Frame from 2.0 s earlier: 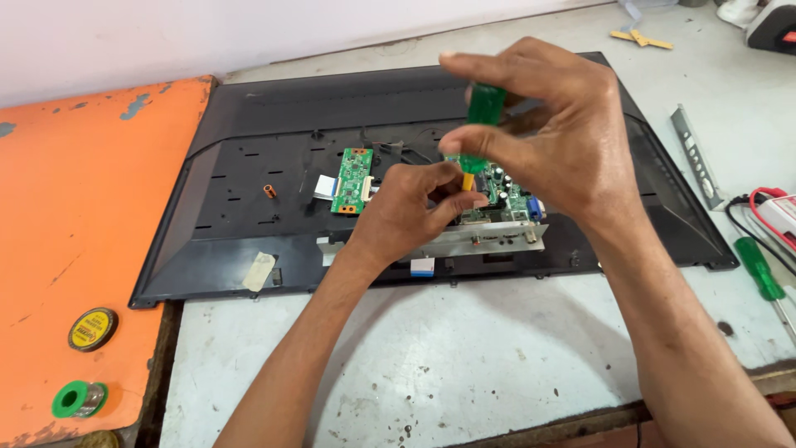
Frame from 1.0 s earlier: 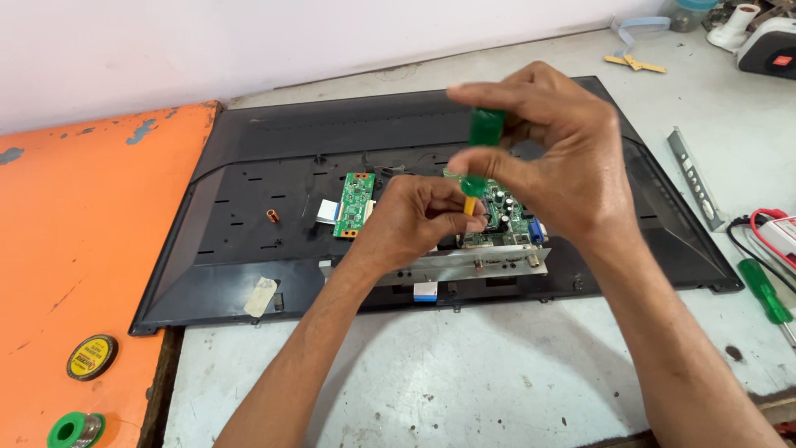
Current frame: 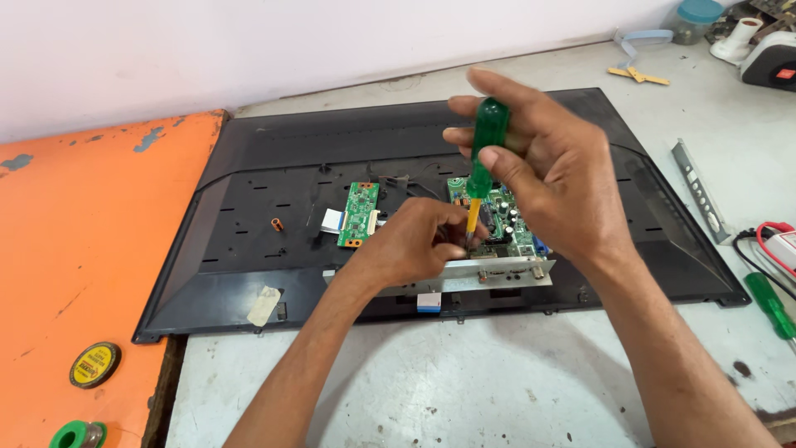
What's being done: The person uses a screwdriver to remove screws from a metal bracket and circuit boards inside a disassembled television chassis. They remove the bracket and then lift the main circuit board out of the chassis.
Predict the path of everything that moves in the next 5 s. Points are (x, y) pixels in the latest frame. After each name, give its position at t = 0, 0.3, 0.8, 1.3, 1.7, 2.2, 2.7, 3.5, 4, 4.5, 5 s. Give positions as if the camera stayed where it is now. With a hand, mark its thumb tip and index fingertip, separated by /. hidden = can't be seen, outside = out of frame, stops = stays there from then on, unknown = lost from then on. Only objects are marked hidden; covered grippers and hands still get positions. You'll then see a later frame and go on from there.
green-handled screwdriver with yellow shaft: (483, 168) (486, 167) (500, 166) (504, 164) (504, 170) (594, 111) (785, 69) (652, 124) (581, 149) (583, 159) (581, 146)
left hand: (465, 254)/(482, 240) (464, 261)/(464, 253) (458, 260)/(465, 254) (460, 263)/(465, 256) (456, 262)/(463, 255) (454, 259)/(467, 252) (618, 339)/(628, 325) (541, 325)/(557, 310) (521, 231)/(524, 214) (506, 256)/(535, 215) (509, 245)/(540, 209)
right hand: (468, 162)/(480, 72) (484, 166)/(487, 87) (504, 160)/(513, 76) (502, 163)/(514, 63) (501, 157)/(502, 82) (605, 87)/outside outside (653, 102)/(725, 22) (579, 141)/(615, 72) (585, 173)/(614, 92) (572, 138)/(606, 74)

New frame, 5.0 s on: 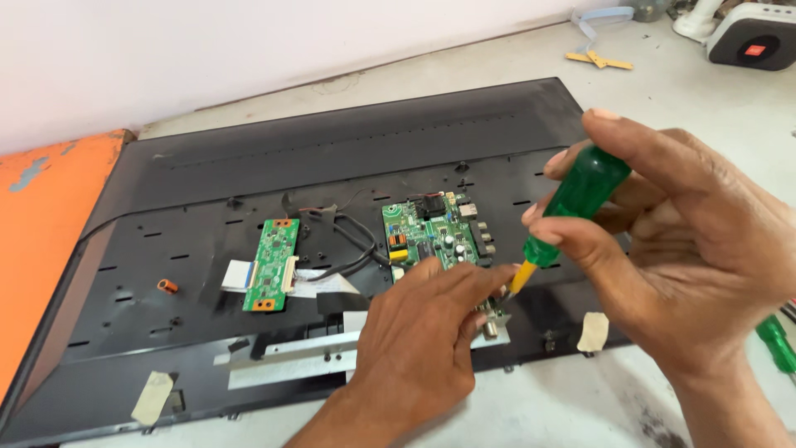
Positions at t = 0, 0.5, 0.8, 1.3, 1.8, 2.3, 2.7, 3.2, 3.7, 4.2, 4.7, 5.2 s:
green-handled screwdriver with yellow shaft: (560, 224) (560, 263) (565, 254) (569, 259) (552, 254) (544, 252) (621, 211) (642, 238) (605, 237) (593, 241) (602, 256) (585, 238)
left hand: (473, 324)/(510, 275) (495, 328)/(508, 285) (527, 305)/(562, 274) (539, 302)/(534, 288) (544, 309)/(529, 286) (539, 296)/(544, 283) (512, 298)/(536, 261) (486, 316)/(495, 297) (496, 315)/(496, 303) (486, 315)/(505, 293) (463, 303)/(487, 299) (474, 307)/(492, 295)
right hand: (546, 208)/(594, 115) (514, 243)/(573, 171) (535, 243)/(561, 160) (534, 238)/(564, 148) (509, 260)/(550, 133) (533, 235)/(581, 129) (587, 208)/(692, 98) (595, 237)/(708, 136) (558, 246)/(648, 153) (551, 282)/(594, 180) (574, 264)/(591, 187) (547, 250)/(592, 136)

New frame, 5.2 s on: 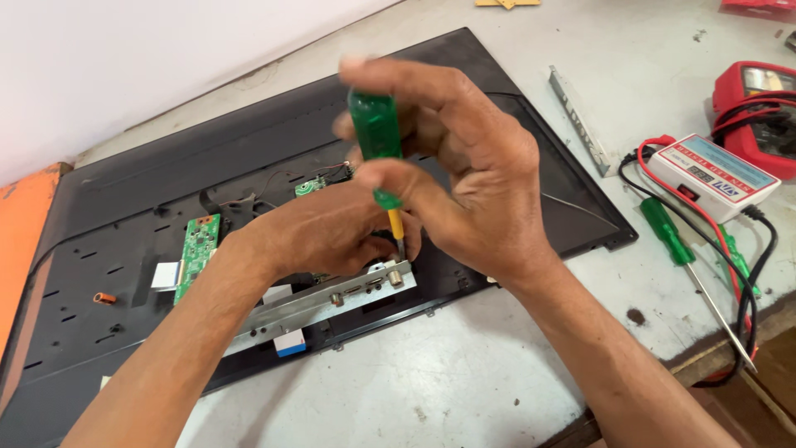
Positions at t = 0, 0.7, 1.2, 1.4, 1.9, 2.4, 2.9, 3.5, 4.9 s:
green-handled screwdriver with yellow shaft: (384, 168) (370, 155) (363, 161) (378, 163) (379, 158) (439, 133) (496, 105) (543, 80) (480, 115)
left hand: (387, 263)/(405, 250) (389, 263)/(406, 253) (386, 258)/(407, 251) (389, 262)/(404, 254) (388, 260)/(402, 255) (391, 262)/(398, 260) (394, 262)/(404, 267) (386, 260)/(398, 270) (319, 216)/(323, 180)
right hand: (349, 185)/(362, 72) (348, 174)/(359, 57) (345, 174)/(369, 77) (346, 162)/(378, 77) (355, 160)/(379, 80) (424, 102)/(484, 4) (493, 64)/outside (550, 33)/outside (473, 109)/(510, 104)

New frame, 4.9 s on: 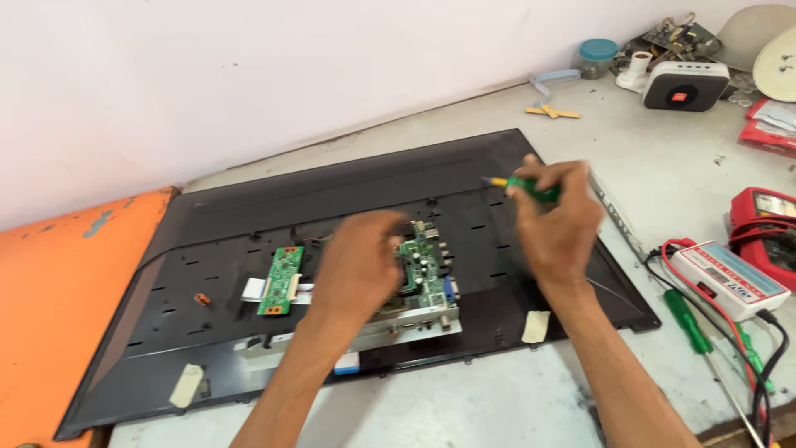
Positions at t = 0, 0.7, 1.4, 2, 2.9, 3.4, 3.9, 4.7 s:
green-handled screwdriver with yellow shaft: (525, 188) (476, 201) (483, 216) (496, 172) (570, 268) (579, 256) (529, 217) (420, 136)
left hand: (395, 244)/(402, 218) (376, 260)/(376, 250) (387, 287)/(360, 240) (394, 323)/(389, 293) (417, 376)/(407, 377) unknown
right hand: (519, 183)/(548, 184) (439, 250)/(453, 247) (479, 244)/(487, 209) (504, 167)/(533, 146) (591, 258)/(605, 250) (594, 244)/(603, 234) (549, 208)/(549, 195) (407, 127)/(421, 93)

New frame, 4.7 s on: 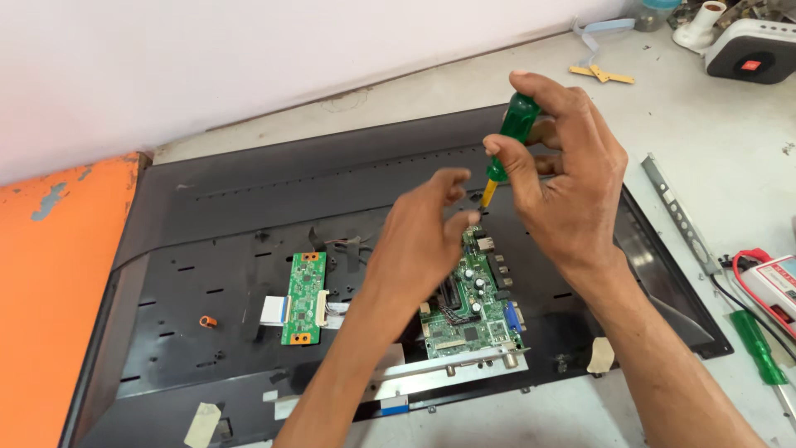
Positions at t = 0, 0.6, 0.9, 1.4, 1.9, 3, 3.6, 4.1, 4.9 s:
green-handled screwdriver with yellow shaft: (505, 152) (501, 146) (500, 146) (507, 149) (503, 152) (509, 159) (505, 162) (502, 148) (514, 130)
left hand: (475, 215)/(465, 176) (489, 193)/(483, 192) (486, 191)/(480, 192) (485, 193)/(482, 189) (489, 192)/(504, 171) (492, 210)/(487, 196) (500, 211)/(506, 192) (495, 223)/(488, 208) (473, 233)/(476, 230)
right hand: (484, 135)/(516, 89) (481, 131)/(512, 84) (478, 130)/(513, 84) (468, 136)/(524, 90) (477, 139)/(499, 113) (499, 145)/(511, 66) (485, 160)/(515, 54) (483, 162)/(529, 55) (513, 150)/(527, 71)

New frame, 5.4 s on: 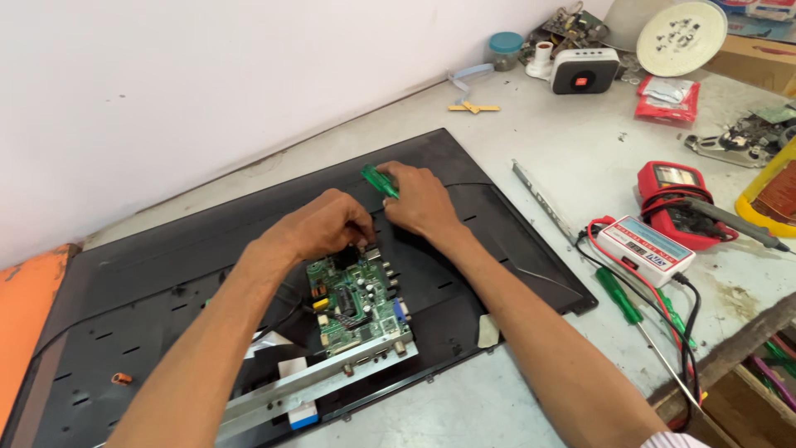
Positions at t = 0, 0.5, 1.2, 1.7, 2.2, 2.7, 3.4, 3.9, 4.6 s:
large green main circuit board: (356, 301) (356, 301) (356, 301) (356, 301) (359, 301) (358, 281) (338, 284) (294, 308) (319, 299)
left hand: (357, 239)/(371, 237) (354, 238)/(370, 237) (455, 210)/(464, 200) (527, 229)/(532, 207) (319, 318)/(314, 316) (311, 304)/(314, 280) (297, 300)/(311, 292) (339, 331)/(302, 304) (326, 305)/(317, 272)
right hand: (388, 200)/(380, 167) (391, 203)/(379, 171) (389, 204)/(376, 170) (389, 209)/(381, 182) (374, 267)/(394, 261) (366, 239)/(380, 220) (355, 235)/(348, 207) (322, 271)/(318, 202) (340, 246)/(342, 175)

